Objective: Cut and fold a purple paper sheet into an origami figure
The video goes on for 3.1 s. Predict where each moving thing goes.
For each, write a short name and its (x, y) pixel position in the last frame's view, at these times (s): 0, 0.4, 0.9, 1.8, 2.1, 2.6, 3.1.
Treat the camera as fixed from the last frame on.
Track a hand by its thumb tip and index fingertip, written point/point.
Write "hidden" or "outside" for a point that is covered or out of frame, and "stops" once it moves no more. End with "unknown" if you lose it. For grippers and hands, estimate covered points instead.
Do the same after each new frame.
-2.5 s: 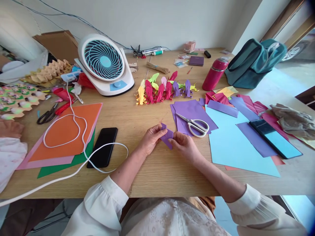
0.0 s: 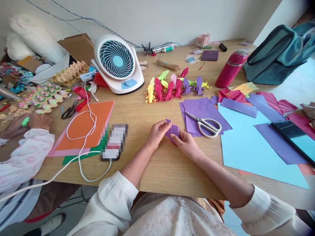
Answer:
small folded purple paper: (173, 130) (172, 129) (172, 128) (172, 131) (173, 133) (173, 137) (171, 139)
left hand: (174, 123)/(173, 129) (172, 122)/(167, 129) (174, 126)/(170, 129) (175, 128)/(170, 132) stops

